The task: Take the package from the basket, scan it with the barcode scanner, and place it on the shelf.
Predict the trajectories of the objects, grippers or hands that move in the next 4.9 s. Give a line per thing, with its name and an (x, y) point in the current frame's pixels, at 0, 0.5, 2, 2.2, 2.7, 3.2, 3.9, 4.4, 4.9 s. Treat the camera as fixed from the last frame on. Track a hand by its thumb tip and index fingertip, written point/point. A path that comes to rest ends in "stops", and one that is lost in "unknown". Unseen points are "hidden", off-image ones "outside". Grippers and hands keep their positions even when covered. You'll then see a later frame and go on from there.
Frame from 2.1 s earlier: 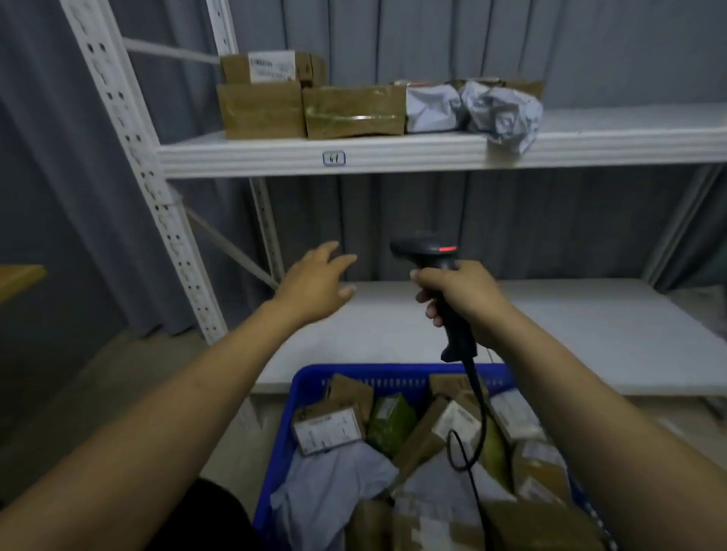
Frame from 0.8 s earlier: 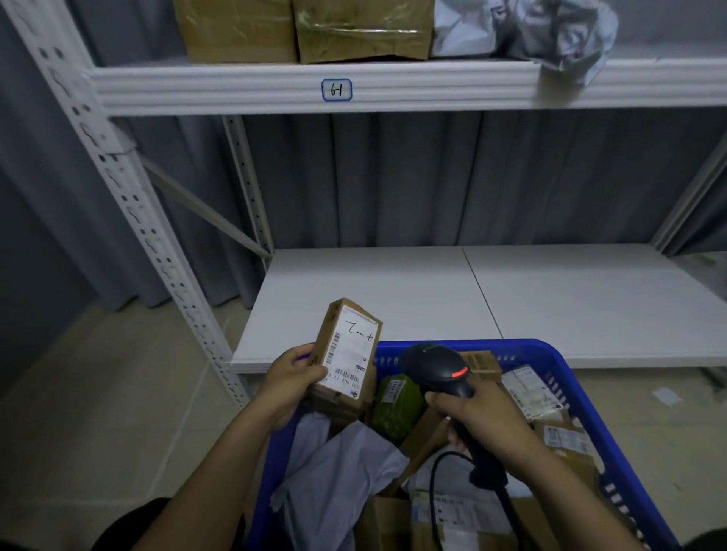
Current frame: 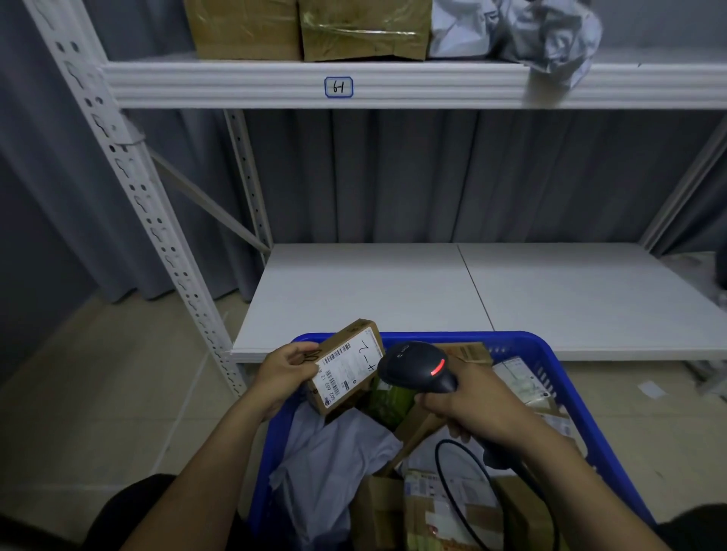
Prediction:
black barcode scanner: (437, 389) (463, 311) outside outside outside outside (540, 278) (454, 378) (434, 374)
small flat cardboard box marked 4-2: (345, 366) (375, 309) outside outside outside outside outside stops
left hand: (316, 370)/(321, 347) (318, 307)/(328, 300) outside outside outside outside (413, 269)/(403, 237) (340, 382)/(327, 351) (356, 399)/(351, 349)
right hand: (418, 395)/(426, 387) (431, 303)/(437, 303) outside outside outside outside (507, 285)/(518, 290) (434, 378)/(440, 372) (416, 374)/(422, 375)

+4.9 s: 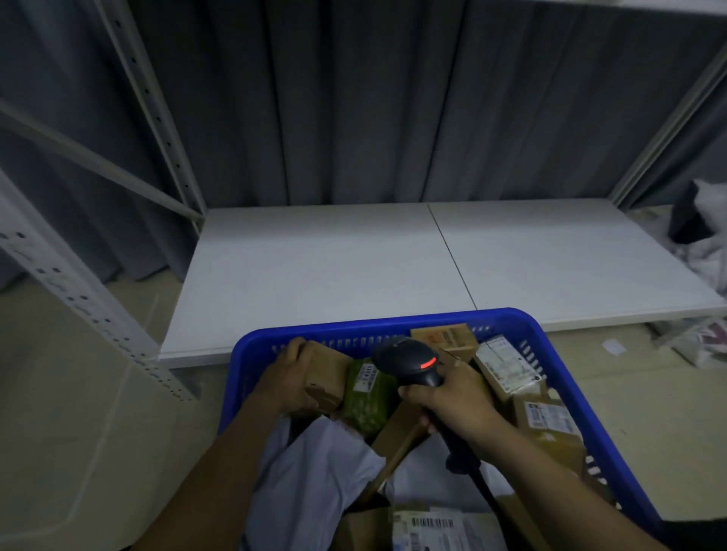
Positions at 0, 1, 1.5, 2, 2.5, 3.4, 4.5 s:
black barcode scanner: (426, 389) (503, 420) (494, 437) (493, 429) (506, 440) (703, 293) outside
brown cardboard box marked 5-3: (320, 376) (428, 464) (419, 408) (329, 395) (323, 397) hidden hidden
left hand: (325, 406)/(314, 343) (402, 472)/(370, 370) (364, 422)/(347, 371) (343, 434)/(279, 365) (340, 433)/(271, 366) (340, 233)/(322, 176) unknown
right hand: (403, 390)/(410, 389) (478, 392)/(461, 376) (463, 425)/(458, 407) (457, 416)/(465, 436) (471, 428)/(483, 461) (607, 301)/(623, 250) unknown

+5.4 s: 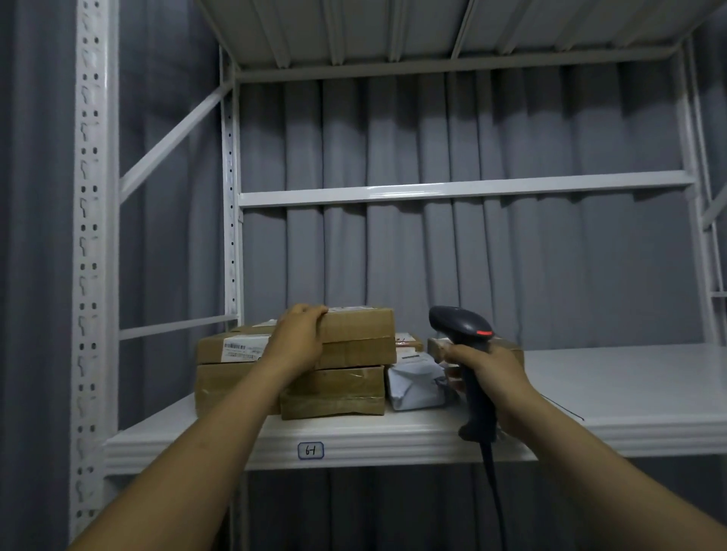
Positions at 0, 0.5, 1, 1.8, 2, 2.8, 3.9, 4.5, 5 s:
black barcode scanner: (470, 364) (485, 385) (528, 492) outside outside outside outside outside outside
left hand: (314, 334)/(327, 305) (364, 360)/(364, 309) (382, 458)/(368, 397) unknown
right hand: (444, 348)/(450, 344) (459, 376)/(462, 383) (486, 476)/(493, 487) outside outside outside outside outside outside

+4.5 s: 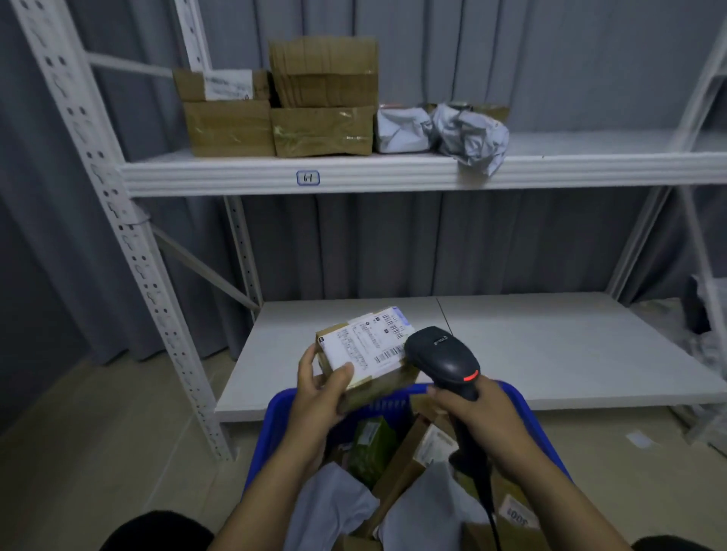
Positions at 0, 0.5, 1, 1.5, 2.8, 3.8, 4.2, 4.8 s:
black barcode scanner: (454, 389) (538, 214) (570, 116) (554, 114) (540, 436) (502, 416) (506, 417) (518, 412)
small box with yellow-green tape and white label: (367, 356) (431, 210) (436, 66) (408, 92) (397, 92) stops
long narrow cardboard box labelled 3347: (413, 464) hidden hidden hidden (448, 448) (395, 410) (398, 419) (413, 406)
left hand: (351, 369)/(326, 341) (445, 234)/(390, 145) (476, 85)/(426, 13) (426, 108)/(410, 55) (455, 440)/(448, 415) (383, 383)/(370, 362) (388, 390)/(371, 369) (399, 372)/(380, 348)
right hand: (430, 391)/(434, 384) (503, 202)/(510, 194) (545, 98)/(545, 96) (531, 99)/(530, 99) (518, 434)/(523, 437) (484, 412)/(490, 428) (487, 409)/(492, 426) (499, 404)/(502, 423)

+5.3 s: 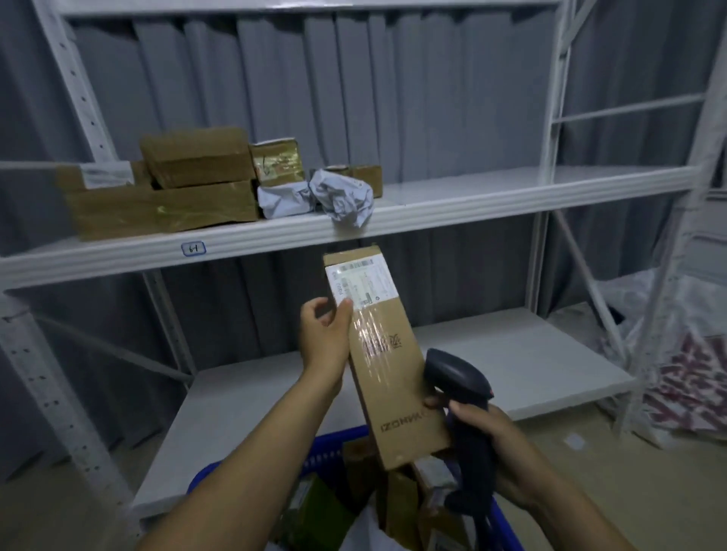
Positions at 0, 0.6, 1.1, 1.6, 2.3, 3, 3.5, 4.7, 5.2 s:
black barcode scanner: (467, 420) (506, 218) (495, 204) (481, 205) (499, 237) (511, 501) (521, 548) (431, 485) (426, 481)
long narrow cardboard box labelled 3347: (384, 354) (446, 192) (419, 183) (406, 180) (400, 184) stops
tape-wrapped box labelled 010: outside outside outside outside outside outside outside (314, 476) (317, 474)
left hand: (348, 300)/(330, 296) (469, 220)/(446, 190) (427, 189)/(424, 163) (418, 183)/(416, 169) (421, 200)/(413, 182) (438, 526)/(438, 501) outside/(436, 524) (319, 498)/(276, 460) (322, 498)/(280, 457)
right hand: (450, 420)/(424, 411) (485, 199)/(475, 203) (475, 190)/(473, 195) (464, 195)/(463, 203) (476, 229)/(481, 237) (485, 491)/(491, 509) (494, 532)/(495, 546) (406, 476)/(414, 498) (400, 476)/(408, 494)

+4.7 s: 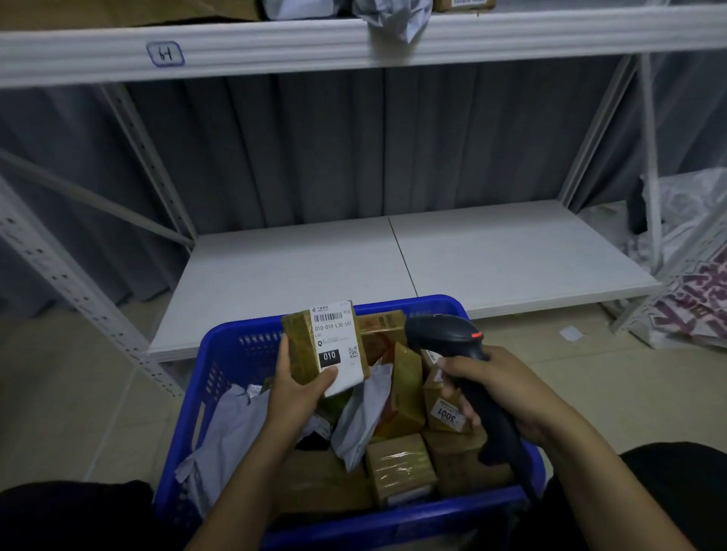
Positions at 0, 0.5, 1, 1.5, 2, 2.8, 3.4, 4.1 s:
black barcode scanner: (463, 373) (459, 369) (505, 268) (664, 33) outside (595, 38) (540, 295) (511, 328)
tape-wrapped box labelled 010: (326, 348) (330, 347) (427, 233) outside outside outside outside outside
small cardboard box labelled 3001: (446, 403) (446, 403) (446, 403) (446, 403) (446, 403) (446, 403) (446, 403) (455, 367)
left hand: (334, 369)/(287, 330) (337, 370)/(292, 328) (397, 237)/(397, 217) outside outside outside (454, 282)/(452, 256) (443, 354)/(434, 342)
right hand: (436, 362)/(442, 382) (431, 362)/(437, 379) (472, 262)/(472, 257) (624, 16)/(622, 0) outside (569, 19)/(569, 31) (517, 293)/(523, 301) (492, 329)/(497, 331)

